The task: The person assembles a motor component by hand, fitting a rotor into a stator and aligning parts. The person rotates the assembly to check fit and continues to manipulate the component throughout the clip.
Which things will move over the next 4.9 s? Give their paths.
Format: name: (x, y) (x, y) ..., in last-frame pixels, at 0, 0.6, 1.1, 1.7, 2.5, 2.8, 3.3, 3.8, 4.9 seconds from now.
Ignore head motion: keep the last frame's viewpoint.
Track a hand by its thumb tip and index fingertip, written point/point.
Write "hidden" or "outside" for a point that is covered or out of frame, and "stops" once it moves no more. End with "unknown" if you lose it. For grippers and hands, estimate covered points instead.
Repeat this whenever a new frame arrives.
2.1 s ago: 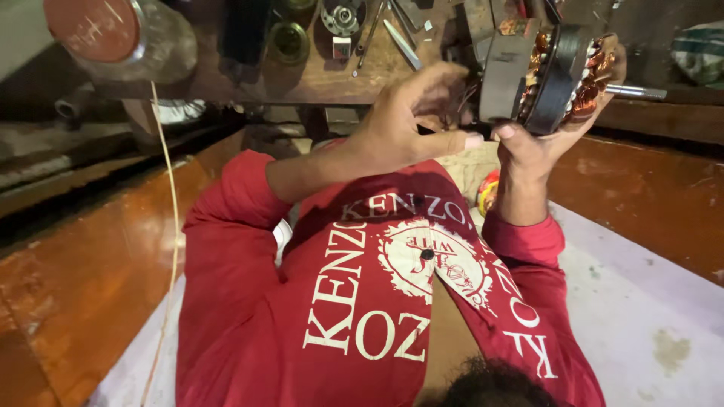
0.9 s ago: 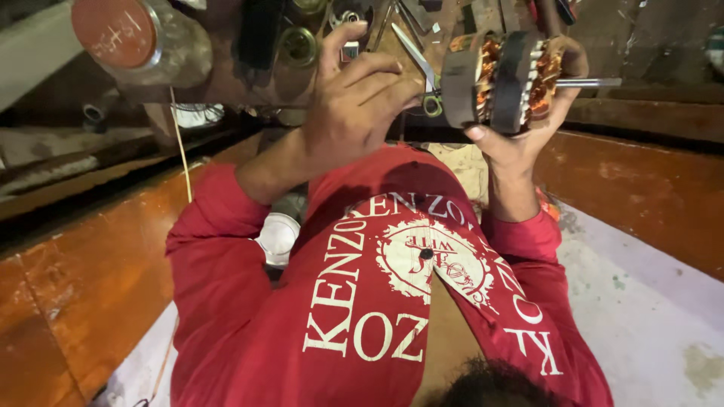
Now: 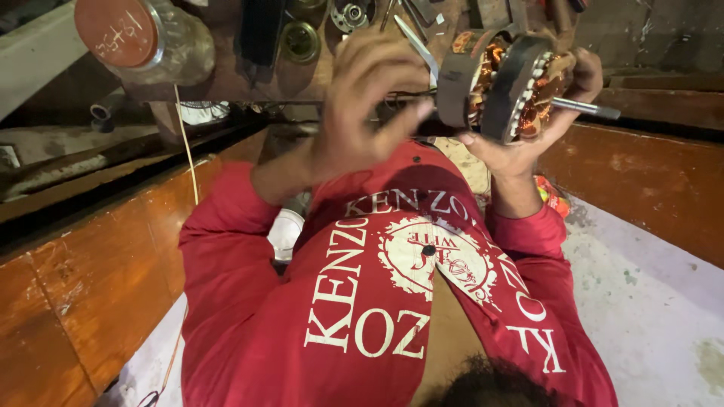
motor assembly with copper windings and shaft: (507, 88) (507, 106) (511, 119) (499, 112) (478, 87) (491, 103) (564, 114) (554, 80) (613, 97)
left hand: (419, 122)/(411, 108) (444, 77)/(513, 72) (432, 74)/(528, 57) (448, 92)/(525, 48) (426, 67)/(482, 53) (427, 91)/(494, 52) (564, 183)/(566, 57) (481, 120)/outside (527, 55)/(675, 1)
right hand: (462, 134)/(584, 60) (438, 150)/(577, 119) (441, 167)/(583, 125) (434, 158)/(573, 113) (428, 137)/(543, 64) (428, 140)/(552, 96) (525, 138)/(547, 69) (479, 128)/(622, 76) (503, 104)/outside

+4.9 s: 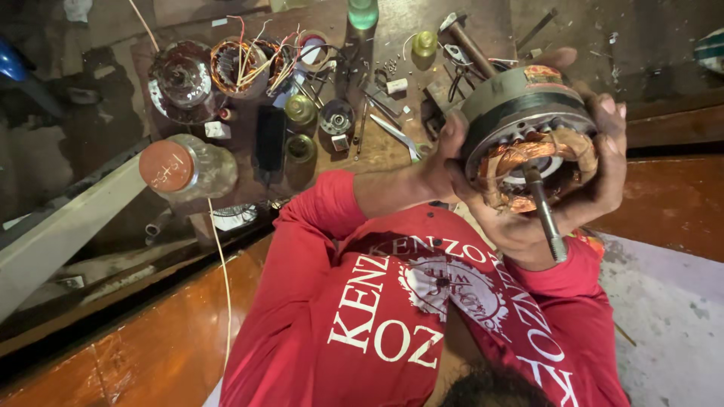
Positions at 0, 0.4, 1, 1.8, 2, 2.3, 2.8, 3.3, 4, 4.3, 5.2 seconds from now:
motor assembly with copper windings and shaft: (527, 136) (537, 138) (527, 139) (542, 141) (539, 140) (537, 142) (446, 155) (433, 165) (427, 162) (422, 163) (419, 176)
left hand: (450, 121)/(557, 70) (447, 116)/(558, 69) (436, 112)/(546, 64) (456, 115)/(556, 81) (454, 118)/(548, 93) (458, 132)/(541, 117) (399, 143)/(454, 135) (397, 148)/(447, 146) (400, 154)/(440, 150) (393, 154)/(437, 153) (432, 207)/(418, 151)
right hand: (457, 156)/(606, 142) (466, 146)/(638, 128) (451, 172)/(604, 145) (470, 185)/(608, 149) (481, 186)/(607, 155) (475, 167)/(626, 166) (485, 156)/(480, 126) (469, 158)/(474, 132) (434, 183)/(454, 168) (434, 182)/(441, 154) (425, 209)/(445, 160)

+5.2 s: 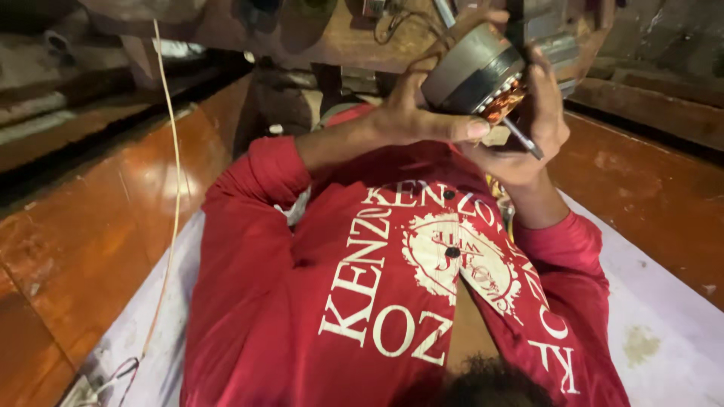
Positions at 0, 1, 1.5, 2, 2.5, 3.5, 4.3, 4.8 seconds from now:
motor assembly with copper windings and shaft: (481, 79) (328, 81) (336, 83) (361, 58) (413, 19) (422, 19) (418, 23) (422, 25)
round grey metal motor end cover: hidden hidden hidden hidden (511, 15) (486, 40) (521, 49) (532, 49)
left hand: (483, 132)/(499, 40) (284, 83)/(346, 42) (299, 85)/(350, 47) (324, 51)/(375, 42) (417, 24)/(427, 21) (426, 40)/(430, 48) (417, 44)/(434, 26) (420, 42)/(430, 17)

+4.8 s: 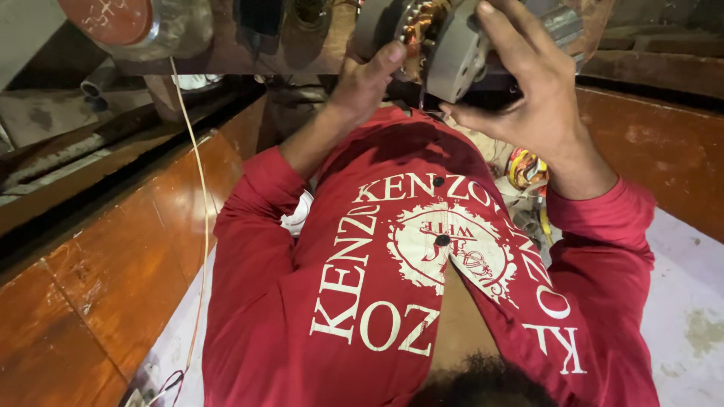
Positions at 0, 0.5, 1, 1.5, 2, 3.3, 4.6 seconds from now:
motor assembly with copper windings and shaft: (398, 34) (391, 36) (390, 36) (422, 33) (433, 35) (475, 12) (396, 36)
round grey metal motor end cover: (458, 52) (505, 16) (440, 2) hidden hidden hidden outside
left hand: (396, 50)/(406, 25) (355, 37)/(396, 21) (352, 42)/(401, 24) (385, 37)/(428, 13) (378, 17)/(438, 3) (477, 83)/outside (375, 31)/(391, 18)
right hand: (450, 109)/(491, 11) (543, 22)/(504, 6) (468, 8)/(454, 7) (398, 87)/outside (401, 79)/outside (531, 27)/outside (431, 20)/(417, 6)

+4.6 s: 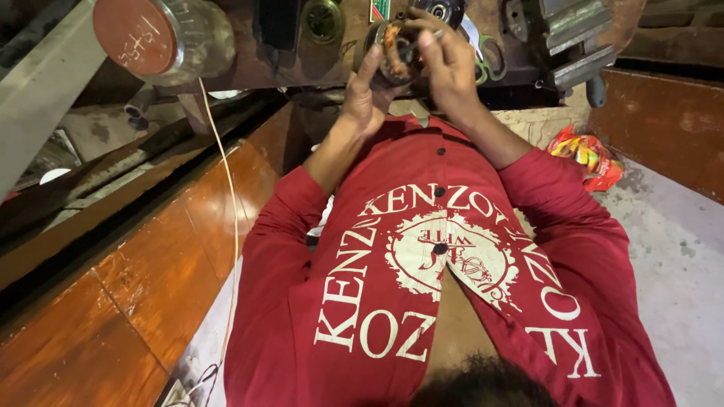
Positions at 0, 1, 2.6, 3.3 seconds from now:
motor assembly with copper windings and shaft: (396, 52) (434, 31) (466, 10) (449, 18)
left hand: (374, 50)/(392, 33) (439, 57)/outside outside outside
right hand: (426, 34)/(413, 21) (479, 12)/(451, 2) outside/(496, 3) outside

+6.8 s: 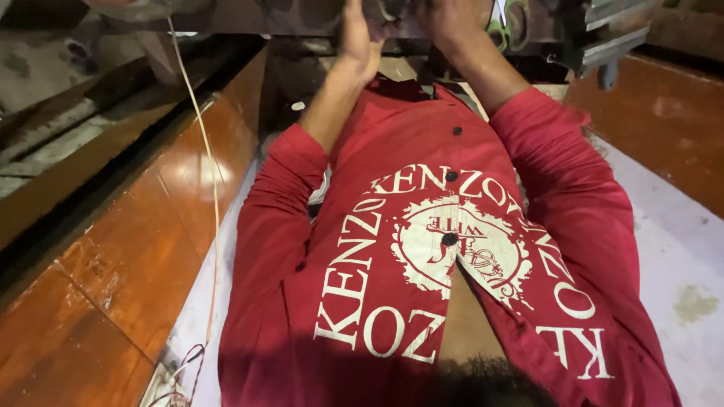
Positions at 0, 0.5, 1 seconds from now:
left hand: outside outside (399, 3)/outside

